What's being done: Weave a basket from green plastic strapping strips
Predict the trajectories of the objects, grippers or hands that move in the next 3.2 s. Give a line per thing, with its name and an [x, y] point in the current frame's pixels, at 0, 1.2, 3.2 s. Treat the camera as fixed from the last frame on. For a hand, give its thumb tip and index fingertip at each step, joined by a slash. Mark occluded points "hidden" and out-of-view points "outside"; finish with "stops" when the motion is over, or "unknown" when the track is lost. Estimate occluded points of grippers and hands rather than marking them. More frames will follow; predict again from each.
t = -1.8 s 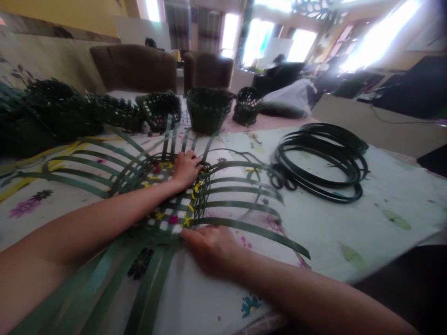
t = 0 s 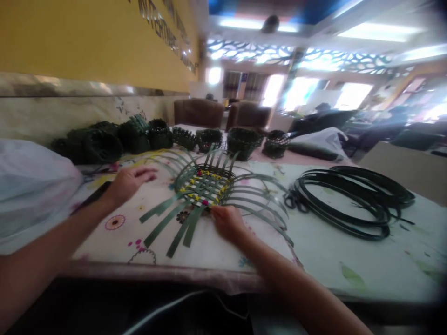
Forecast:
right hand: [215, 212]/[214, 219] [214, 211]/[215, 219] [233, 237]/[233, 247]

